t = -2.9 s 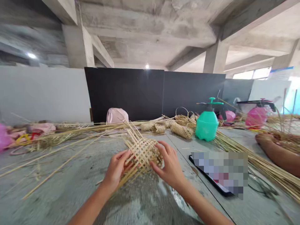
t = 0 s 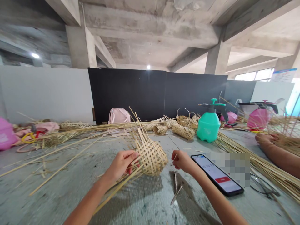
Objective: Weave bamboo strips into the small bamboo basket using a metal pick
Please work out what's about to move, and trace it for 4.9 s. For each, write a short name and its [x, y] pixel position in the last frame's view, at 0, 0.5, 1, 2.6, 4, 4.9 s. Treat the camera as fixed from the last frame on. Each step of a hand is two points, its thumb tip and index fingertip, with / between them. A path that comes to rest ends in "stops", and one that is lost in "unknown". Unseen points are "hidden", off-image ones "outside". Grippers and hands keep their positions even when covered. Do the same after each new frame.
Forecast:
small woven bamboo basket: [151, 157] [140, 166] [137, 179] [135, 184] [132, 183] [142, 170]
long metal pick clip: [176, 181] [173, 183] [178, 181] [145, 165] [131, 165] [128, 150]
left hand: [141, 155]/[139, 165] [133, 152]/[127, 153] [144, 156]/[136, 159] [140, 166]/[132, 176] [132, 167]/[132, 167] [128, 152]/[126, 150]
right hand: [170, 164]/[170, 161] [168, 173]/[168, 171] [180, 166]/[174, 161] [150, 168]/[148, 169] [161, 150]/[159, 150] [159, 156]/[162, 143]

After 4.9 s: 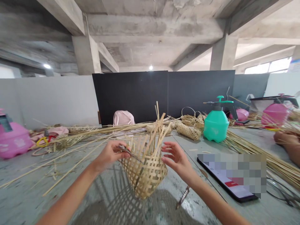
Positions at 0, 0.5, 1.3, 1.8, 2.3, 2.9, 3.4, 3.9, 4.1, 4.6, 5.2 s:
small woven bamboo basket: [144, 173] [141, 170] [150, 169] [153, 167] [152, 164] [152, 164] [152, 165] [151, 167] [153, 170] [158, 174] [155, 171]
long metal pick clip: [130, 153] [128, 147] [133, 152] [138, 147] [134, 148] [136, 148] [135, 148] [137, 148] [146, 148] [152, 151] [146, 150]
left hand: [130, 156]/[129, 153] [130, 148]/[129, 138] [146, 163]/[143, 155] [143, 163]/[145, 157] [147, 169]/[141, 158] [149, 173]/[138, 160] [150, 173]/[140, 160] [153, 175]/[136, 164] [157, 181]/[137, 164] [162, 190]/[140, 166] [160, 186]/[138, 167]
right hand: [162, 159]/[165, 145] [155, 167]/[160, 151] [164, 161]/[167, 151] [166, 162]/[166, 157] [157, 176]/[160, 158] [157, 177]/[165, 162] [156, 177]/[164, 165] [159, 173]/[160, 156] [164, 167]/[164, 164] [171, 160]/[170, 145] [162, 170]/[162, 158]

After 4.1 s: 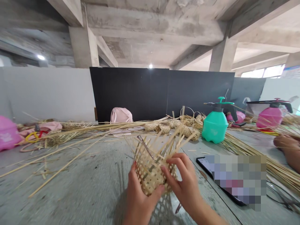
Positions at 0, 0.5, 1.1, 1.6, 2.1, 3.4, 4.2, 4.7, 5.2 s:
small woven bamboo basket: [153, 171] [158, 176] [154, 172] [166, 178] [163, 181] [161, 183] [160, 182] [163, 183] [164, 187]
long metal pick clip: [146, 148] [152, 151] [146, 149] [151, 152] [147, 157] [145, 158] [144, 160] [149, 161] [150, 163]
left hand: [157, 182]/[135, 164] [161, 192]/[138, 166] [159, 188]/[136, 167] [136, 159]/[135, 157] [141, 158]/[137, 159] [139, 160]/[133, 160] [138, 163]/[134, 158] [145, 166]/[143, 164] [145, 167]/[143, 166]
right hand: [165, 167]/[165, 164] [173, 161]/[173, 145] [163, 171]/[163, 159] [166, 164]/[169, 154] [162, 169]/[166, 162] [160, 168]/[165, 161] [166, 167]/[165, 157] [165, 171]/[164, 166] [160, 169]/[167, 167]

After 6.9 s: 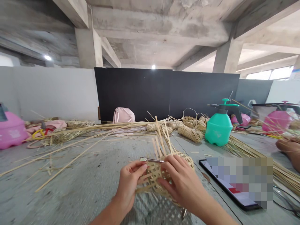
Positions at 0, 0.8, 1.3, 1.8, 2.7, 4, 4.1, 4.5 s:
small woven bamboo basket: [165, 178] [171, 176] [171, 175] [171, 175] [167, 178] [161, 174] [161, 175] [163, 170]
long metal pick clip: [152, 161] [154, 161] [153, 162] [153, 162] [153, 160] [149, 155] [149, 155] [152, 156]
left hand: [149, 167]/[147, 165] [153, 167]/[152, 165] [154, 169]/[152, 167] [154, 168]/[154, 167] [152, 165]/[150, 167] [147, 161]/[144, 166] [147, 161]/[144, 165] [150, 162]/[147, 166]
right hand: [160, 178]/[161, 174] [156, 182]/[152, 175] [152, 183]/[152, 180] [154, 182]/[152, 173] [176, 161]/[171, 161] [167, 174]/[162, 174] [165, 176]/[159, 173] [154, 183]/[152, 175]

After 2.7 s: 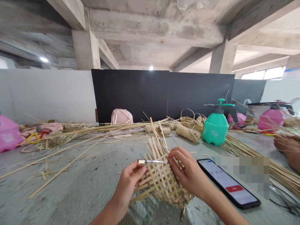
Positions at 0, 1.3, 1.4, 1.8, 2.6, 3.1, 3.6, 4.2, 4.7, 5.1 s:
small woven bamboo basket: [165, 180] [159, 176] [159, 177] [161, 172] [163, 171] [165, 175] [167, 177] [169, 176] [169, 182] [170, 181]
long metal pick clip: [151, 162] [146, 157] [146, 157] [149, 158] [148, 159] [147, 161] [147, 164] [147, 165] [153, 166] [153, 166]
left hand: [149, 167]/[147, 169] [144, 163]/[142, 168] [144, 163]/[142, 167] [148, 164]/[144, 168] [147, 165]/[145, 167] [150, 167]/[147, 170] [154, 174]/[151, 170] [153, 174]/[150, 169] [153, 172]/[154, 170] [152, 172]/[154, 170]
right hand: [173, 162]/[169, 162] [165, 176]/[160, 176] [163, 178]/[157, 175] [151, 186]/[149, 177] [151, 185]/[150, 179] [154, 180]/[150, 165] [156, 180]/[150, 165] [155, 180]/[149, 166] [173, 156]/[170, 154] [176, 152]/[172, 152]

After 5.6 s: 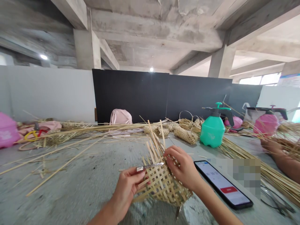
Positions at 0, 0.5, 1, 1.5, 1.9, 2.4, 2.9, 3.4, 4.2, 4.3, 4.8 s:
small woven bamboo basket: [165, 181] [165, 183] [171, 186] [174, 192] [171, 187] [163, 185] [152, 170] [153, 170] [150, 164] [150, 162] [147, 174]
long metal pick clip: [150, 166] [150, 169] [143, 166] [150, 166] [156, 166] [146, 160] [140, 157] [141, 158] [141, 147] [143, 143] hidden
left hand: [149, 174]/[149, 171] [149, 177]/[148, 174] [153, 175]/[152, 175] [151, 173]/[149, 177] [150, 171]/[143, 177] [144, 166]/[143, 170] [136, 165]/[138, 169] [137, 166]/[138, 170] [136, 154]/[139, 157] [139, 146]/[142, 148] [154, 142]/[158, 139]
right hand: [170, 159]/[165, 160] [172, 160]/[165, 161] [144, 169]/[146, 171] [145, 167]/[143, 168] [141, 169]/[142, 164] [143, 162]/[144, 151] [149, 183]/[153, 156] [148, 186]/[153, 157] [148, 179]/[152, 154] [148, 177]/[154, 152] [155, 163]/[159, 152]

